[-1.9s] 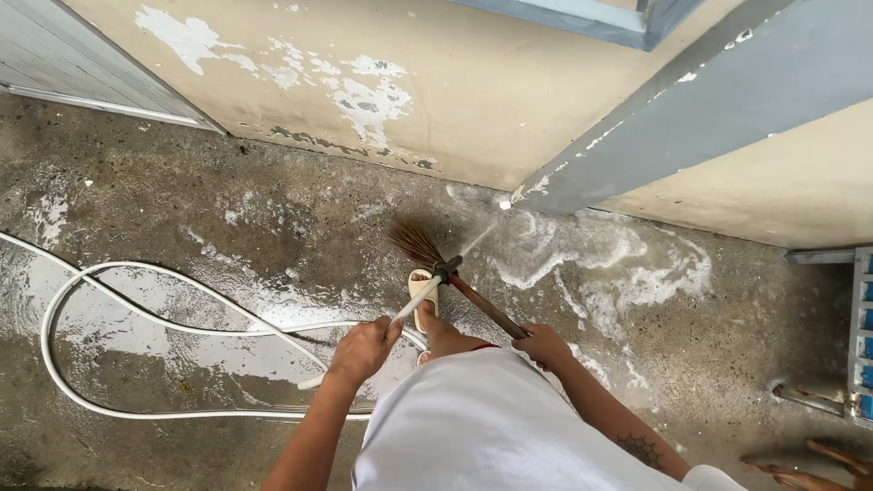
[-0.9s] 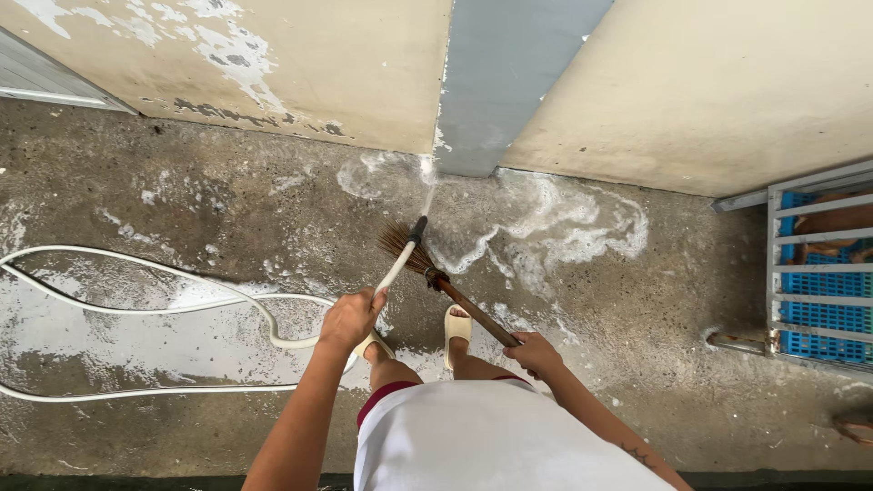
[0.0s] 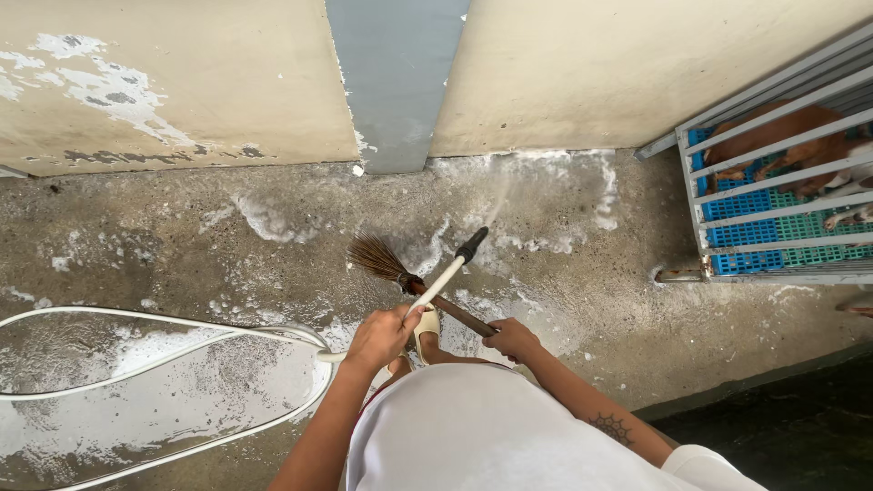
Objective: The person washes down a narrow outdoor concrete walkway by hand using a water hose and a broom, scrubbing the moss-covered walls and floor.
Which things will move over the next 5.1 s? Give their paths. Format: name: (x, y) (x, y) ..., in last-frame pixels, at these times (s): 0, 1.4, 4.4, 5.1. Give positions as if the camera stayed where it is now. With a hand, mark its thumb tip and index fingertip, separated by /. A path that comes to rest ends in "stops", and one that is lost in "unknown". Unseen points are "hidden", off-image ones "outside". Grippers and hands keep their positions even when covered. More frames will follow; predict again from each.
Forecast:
white hose with black spray nozzle: (443, 278) (318, 287) (725, 74) (462, 298)
stick broom with wooden handle: (434, 299) (459, 292) outside hidden
left hand: (419, 314)/(412, 320) (315, 322)/(317, 337) (773, 85)/(742, 101) (481, 342)/(474, 354)
right hand: (483, 343)/(485, 340) (514, 358)/(515, 356) (803, 110)/(759, 120) (444, 240)/(442, 254)

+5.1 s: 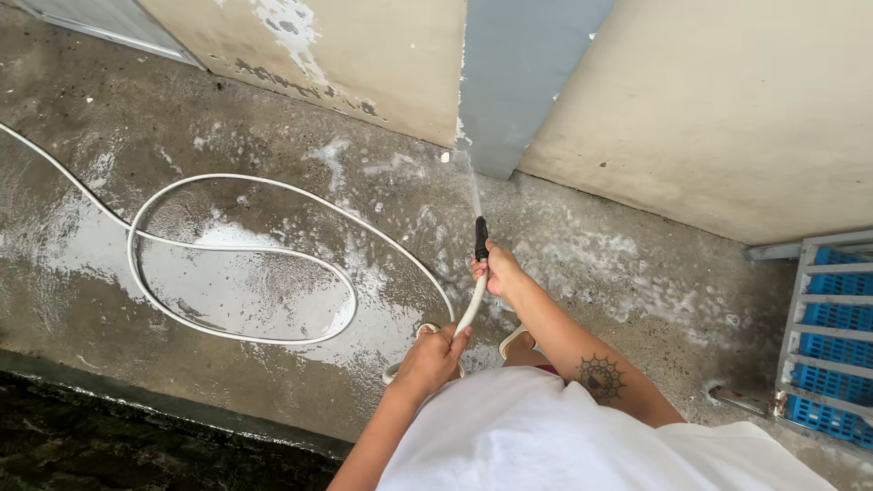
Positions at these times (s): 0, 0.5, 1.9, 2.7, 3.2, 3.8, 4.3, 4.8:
white hose with black spray nozzle: (477, 293) (437, 319) (455, 283) (331, 288) (344, 294) (441, 302) (337, 265) (311, 251)
left hand: (470, 331)/(460, 342) (427, 348)/(419, 359) (455, 298)/(444, 316) (301, 302)/(291, 314) (309, 300)/(299, 310) (325, 292)/(325, 287) (187, 292)/(175, 300) (168, 317)/(161, 332)
right hand: (489, 239)/(481, 250) (446, 255)/(439, 279) (453, 233)/(452, 255) (370, 240)/(360, 259) (396, 254)/(383, 267) (519, 281)/(496, 290) (381, 219)/(372, 234) (361, 200)/(352, 217)

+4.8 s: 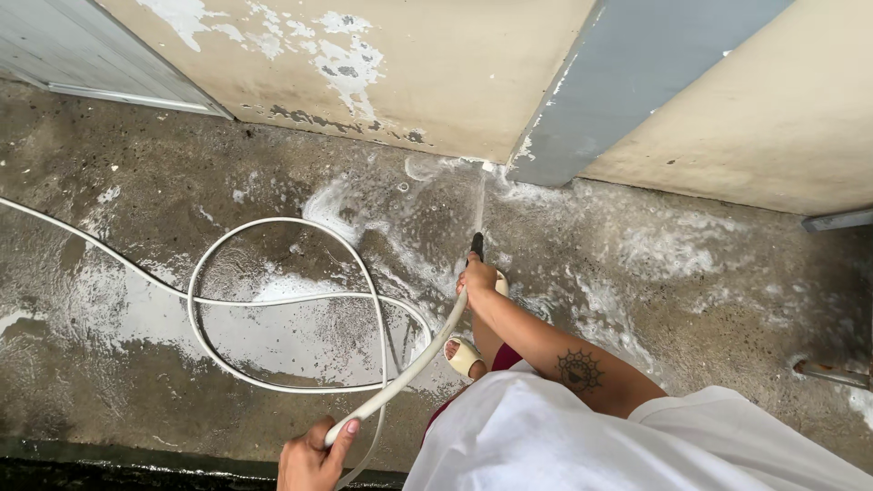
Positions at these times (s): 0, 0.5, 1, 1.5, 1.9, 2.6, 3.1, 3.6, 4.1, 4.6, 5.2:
white hose with black spray nozzle: (454, 316) (422, 236) (447, 214) (409, 202) (314, 158) (150, 55) outside outside outside outside outside
left hand: (352, 422)/(341, 437) (336, 319)/(319, 346) (324, 240)/(312, 265) (285, 241)/(275, 268) (231, 243)/(236, 281) (77, 116)/(115, 162) outside outside outside outside outside
right hand: (474, 249)/(471, 268) (400, 195)/(403, 212) (468, 179)/(470, 191) (401, 177)/(404, 193) (289, 145)/(298, 163) (133, 92)/(153, 103) outside outside outside outside outside

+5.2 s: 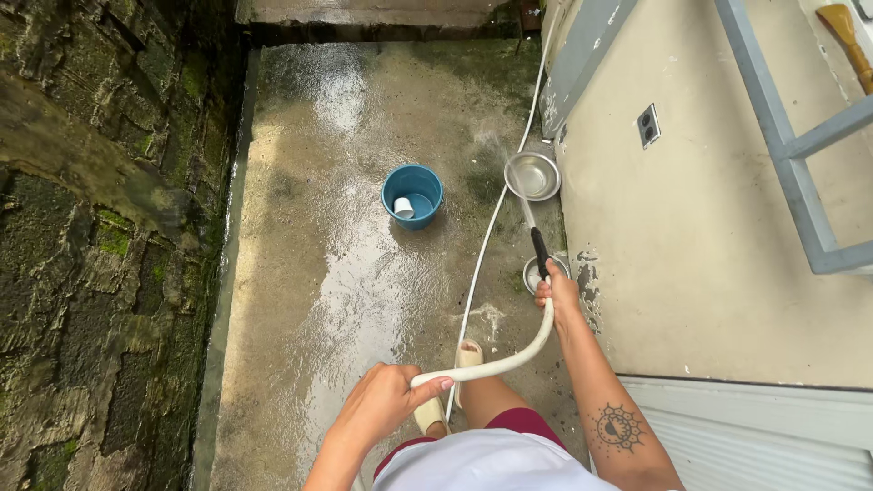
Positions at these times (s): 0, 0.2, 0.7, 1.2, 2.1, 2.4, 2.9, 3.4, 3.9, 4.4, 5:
white hose with black spray nozzle: (544, 333) (529, 274) (514, 216) (472, 233) (473, 210) (478, 208) (484, 205) (485, 204) (483, 202) (477, 168) (465, 188)
left hand: (447, 382)/(410, 404) (440, 314)/(410, 336) (435, 197)/(402, 220) (375, 208)/(351, 224) (369, 188)/(344, 208) (376, 184)/(350, 203) (382, 187)/(354, 204) (383, 186)/(353, 204) (380, 186)/(351, 203) (370, 181)/(350, 201) (358, 187)/(332, 208)
right hand: (548, 260)/(546, 272) (536, 210)/(534, 225) (519, 194)/(514, 207) (498, 210)/(493, 223) (517, 182)/(511, 194) (520, 182)/(514, 193) (523, 178)/(517, 189) (525, 178)/(518, 190) (522, 173)/(516, 185) (510, 130)/(506, 147) (492, 153)/(491, 168)

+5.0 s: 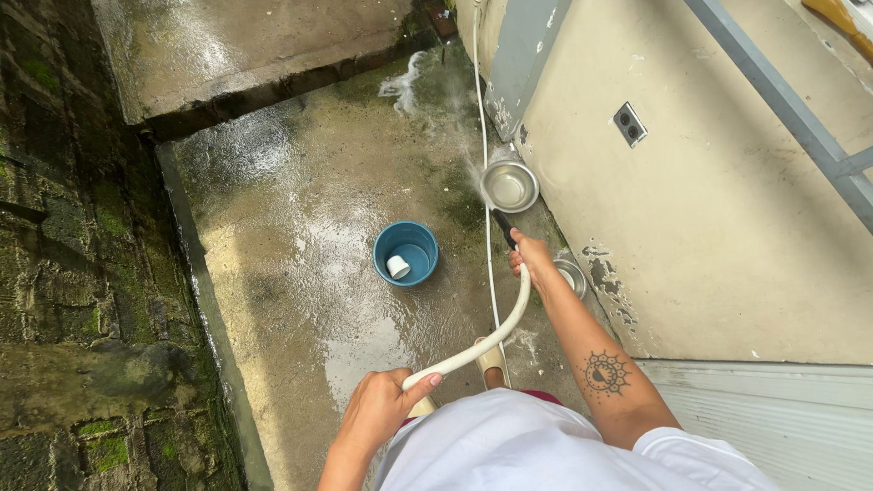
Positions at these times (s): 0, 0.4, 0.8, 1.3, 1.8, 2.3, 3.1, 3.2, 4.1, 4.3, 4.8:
white hose with black spray nozzle: (522, 300) (558, 390) (602, 416) (662, 415) (682, 416) (668, 393) (684, 365) (683, 364) (594, 323) (530, 310) (379, 307)
left hand: (439, 378)/(413, 405) (463, 418)/(439, 424) (512, 432)/(475, 435) (603, 434)/(557, 440) (651, 456)/(598, 457) (644, 455)/(596, 464) (646, 435)/(605, 449) (645, 436)/(603, 450) (549, 429)/(513, 451) (474, 419)/(447, 448) (308, 433)/(287, 476)
right hand: (512, 229)/(516, 245) (568, 328)/(565, 344) (608, 350)/(603, 365) (643, 345)/(637, 361) (629, 342)/(622, 357) (615, 320)/(611, 335) (648, 284)/(645, 300) (645, 283)/(644, 300) (550, 245)/(554, 260) (492, 235)/(500, 251) (348, 248)/(356, 264)

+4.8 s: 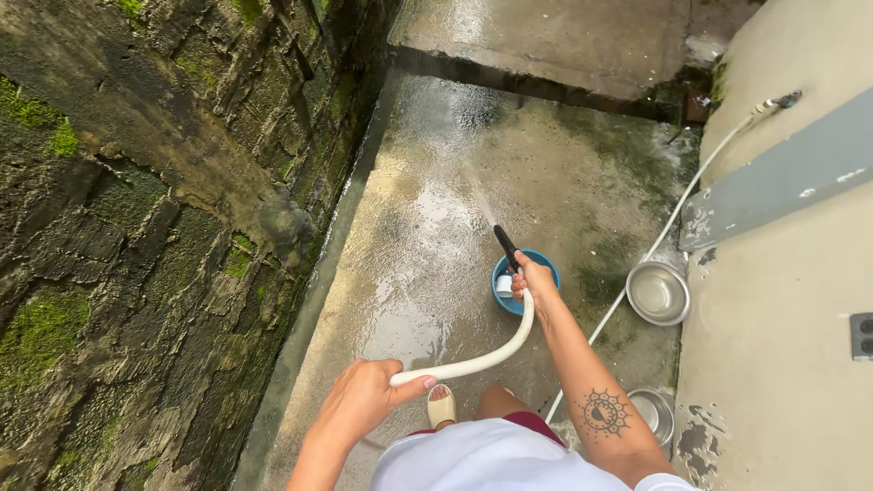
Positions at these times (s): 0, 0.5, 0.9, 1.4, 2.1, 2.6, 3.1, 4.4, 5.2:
white hose with black spray nozzle: (527, 325) (485, 195) (473, 117) (465, 54) (531, 11) outside outside outside outside
left hand: (435, 386)/(392, 403) (401, 196)/(363, 208) (409, 48)/(369, 55) outside outside outside outside outside outside
right hand: (516, 253)/(513, 270) (475, 155)/(469, 172) (473, 105)/(462, 120) (474, 64)/(464, 76) (516, 34)/(507, 46) (557, 21)/(550, 31) outside/(546, 5) outside outside

